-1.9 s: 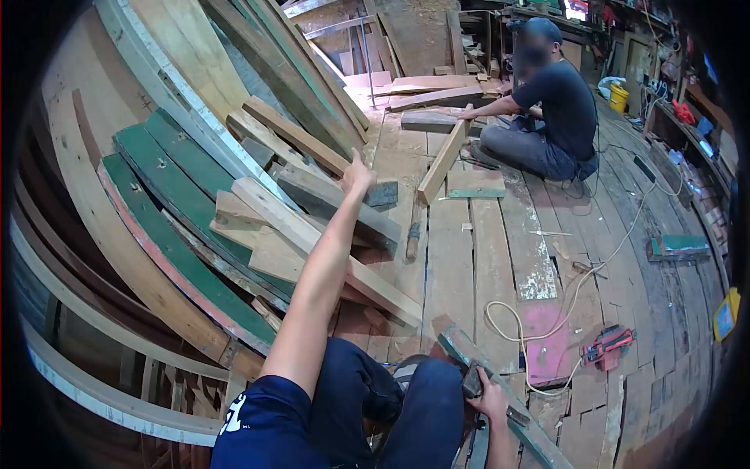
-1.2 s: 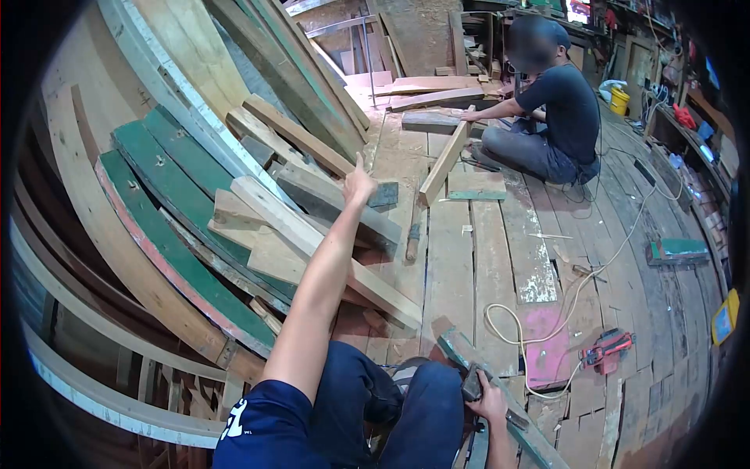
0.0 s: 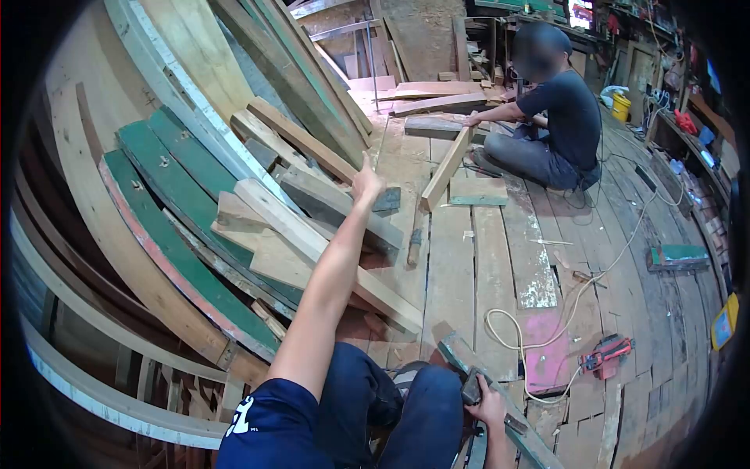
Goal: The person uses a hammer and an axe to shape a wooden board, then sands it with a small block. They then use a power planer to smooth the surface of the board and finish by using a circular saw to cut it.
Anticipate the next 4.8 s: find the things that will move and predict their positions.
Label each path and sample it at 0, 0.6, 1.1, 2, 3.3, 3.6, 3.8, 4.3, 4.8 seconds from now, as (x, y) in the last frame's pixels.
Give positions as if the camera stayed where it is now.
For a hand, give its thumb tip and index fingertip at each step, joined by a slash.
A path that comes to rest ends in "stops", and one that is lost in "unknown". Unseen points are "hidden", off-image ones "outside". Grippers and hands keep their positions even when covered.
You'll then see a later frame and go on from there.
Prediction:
short-handled axe: (482, 396) (481, 396) (485, 395) (485, 395) (476, 403) (475, 401) (471, 393) stops
curved board with worn teal paint: (505, 409) (505, 409) (505, 409) (505, 409) (515, 397) (513, 395) stops
left hand: (379, 179)/(360, 150) (376, 164)/(352, 140) (378, 171)/(358, 145) (382, 177)/(360, 150) (424, 356)/(453, 345) (425, 356)/(453, 345) (423, 356)/(452, 345) (423, 348)/(452, 344) (430, 354)/(455, 341)
right hand: (465, 407)/(481, 375) (465, 408)/(480, 376) (466, 408)/(482, 376) (465, 407)/(481, 374) (462, 407)/(478, 378) (458, 404)/(474, 376) (456, 398)/(469, 369) (458, 393)/(468, 367) (459, 391)/(469, 365)

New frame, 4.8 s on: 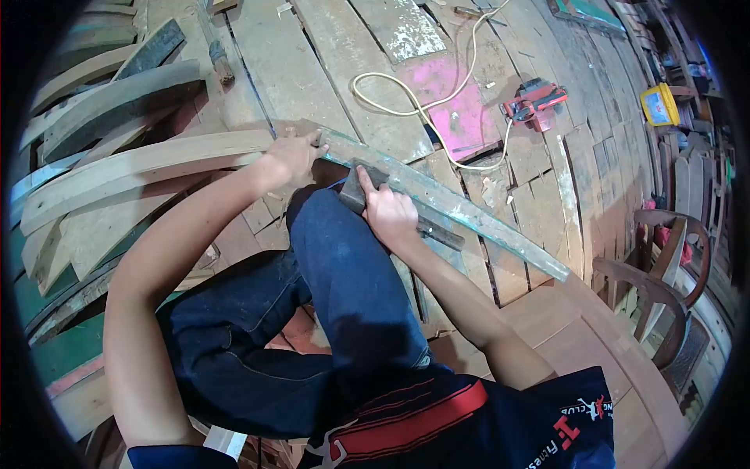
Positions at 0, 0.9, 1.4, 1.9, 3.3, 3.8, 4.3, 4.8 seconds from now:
short-handled axe: (380, 198) (407, 189) (316, 158) (322, 178) (335, 167) (334, 170) (345, 178) (339, 180)
curved board with worn teal paint: (446, 199) (445, 196) (458, 202) (456, 205) (464, 204) (462, 202) (459, 205) (456, 204)
left hand: (304, 181)/(326, 143) (312, 158)/(316, 124) (282, 85)/(281, 92) (330, 116)/(329, 121) (326, 142)/(336, 132) (332, 139)/(337, 129) (311, 102)/(313, 110) (330, 133)/(331, 131)
right hand: (371, 208)/(364, 168) (394, 182)/(415, 157) (288, 155)/(332, 123) (297, 183)/(332, 160) (304, 175)/(340, 153) (306, 183)/(336, 157) (320, 179)/(351, 155) (315, 183)/(340, 159)

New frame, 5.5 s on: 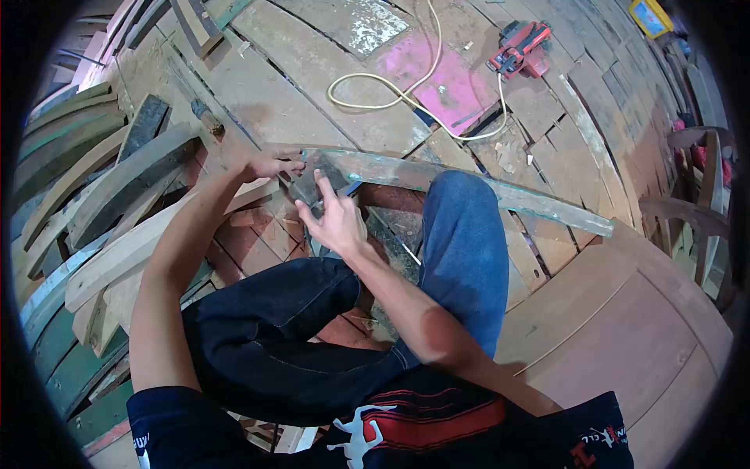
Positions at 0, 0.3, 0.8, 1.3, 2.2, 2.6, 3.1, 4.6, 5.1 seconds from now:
short-handled axe: (323, 192) (337, 191) (331, 193) (326, 195) (333, 187) (330, 192) (321, 200) (355, 182) (343, 188)
left hand: (303, 166)/(306, 155) (300, 167)/(305, 159) (300, 167)/(307, 163) (300, 168)/(308, 162) (298, 168)/(306, 161) (301, 170)/(309, 162) (300, 171)/(308, 160) (333, 168)/(332, 136) (331, 167)/(332, 137)
right hand: (303, 204)/(320, 172) (315, 201)/(336, 170) (306, 205)/(326, 173) (304, 207)/(322, 174) (310, 196)/(332, 165) (307, 204)/(327, 175) (301, 210)/(319, 180) (331, 187)/(360, 155) (319, 197)/(344, 165)

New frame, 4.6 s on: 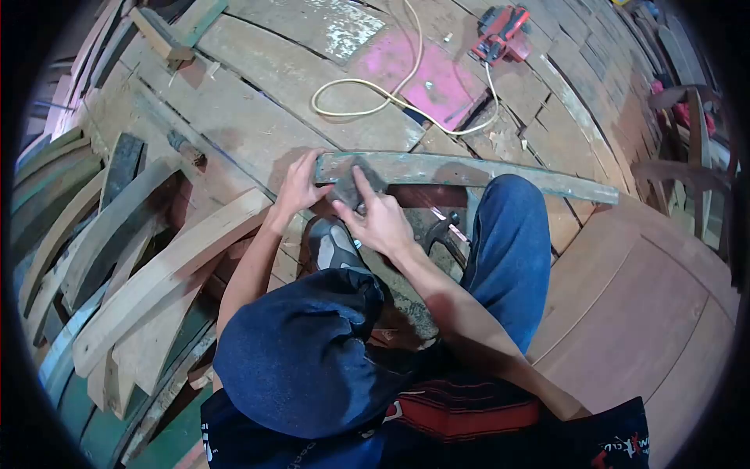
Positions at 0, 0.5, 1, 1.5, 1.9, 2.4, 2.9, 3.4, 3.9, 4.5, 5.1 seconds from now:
short-handled axe: (361, 196) (348, 204) (357, 199) (345, 205) (358, 191) (365, 188) (351, 193) (348, 194) (358, 194) (405, 191) (423, 187)
left hand: (331, 183)/(326, 150) (329, 183)/(326, 151) (325, 187)/(324, 153) (325, 186)/(325, 149) (326, 187)/(322, 152) (324, 185)/(322, 150) (325, 188)/(324, 153) (325, 189)/(324, 151) (326, 186)/(324, 153) (351, 196)/(354, 160) (349, 187)/(343, 165)
right hand: (337, 206)/(360, 166) (325, 218)/(345, 179) (329, 210)/(355, 177) (323, 220)/(344, 181) (335, 203)/(358, 167) (338, 192)/(364, 160) (328, 202)/(353, 172) (326, 207)/(350, 174) (336, 203)/(361, 172) (403, 155)/(387, 167) (416, 156)/(413, 182)

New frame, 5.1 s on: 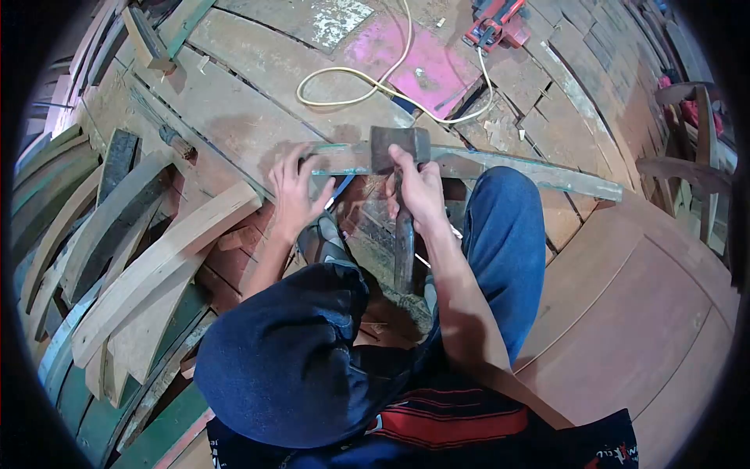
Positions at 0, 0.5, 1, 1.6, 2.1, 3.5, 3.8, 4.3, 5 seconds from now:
short-handled axe: (402, 179) (375, 186) (369, 183) (372, 185) (375, 181) (373, 181) (378, 192) (369, 185) (396, 167)
curved board with worn teal paint: (469, 164) (459, 164) (454, 164) (454, 164) (461, 165) (464, 162) (458, 164) stops
left hand: (329, 179)/(322, 156) (305, 158)/(303, 146) (308, 160)/(305, 145) (308, 159)/(304, 144) (302, 151)/(308, 142) (289, 141)/(313, 144) (292, 151)/(305, 149) (300, 147)/(306, 147) (349, 169)/(314, 149)
right hand: (394, 146)/(391, 174) (362, 162)/(366, 191) (365, 157)/(363, 179) (371, 157)/(367, 183) (378, 151)/(375, 179) (374, 152)/(370, 182) (382, 165)/(372, 177) (374, 155)/(367, 185) (408, 133)/(394, 159)

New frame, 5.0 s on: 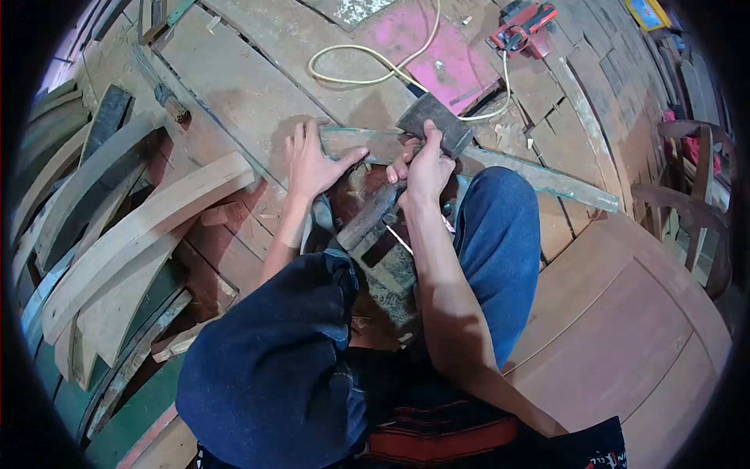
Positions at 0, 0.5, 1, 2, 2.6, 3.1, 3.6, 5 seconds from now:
short-handled axe: (414, 155) (415, 156) (403, 166) (384, 162) (380, 163) (390, 164) (399, 166) (442, 153)
curved board with worn teal paint: (473, 162) (471, 161) (469, 160) (460, 157) (465, 160) (463, 158) (463, 160) (507, 169)
left hand: (359, 151)/(323, 125) (352, 151)/(326, 126) (326, 128)/(315, 118) (308, 150)/(305, 141) (308, 153)/(305, 143) (308, 151)/(305, 141) (307, 153)/(304, 142) (356, 171)/(363, 124)
right hand: (431, 121)/(414, 147) (429, 123)/(414, 149) (411, 135)/(402, 163) (386, 134)/(380, 163) (383, 135)/(377, 164) (391, 136)/(387, 159) (397, 137)/(395, 163) (446, 125)/(434, 150)

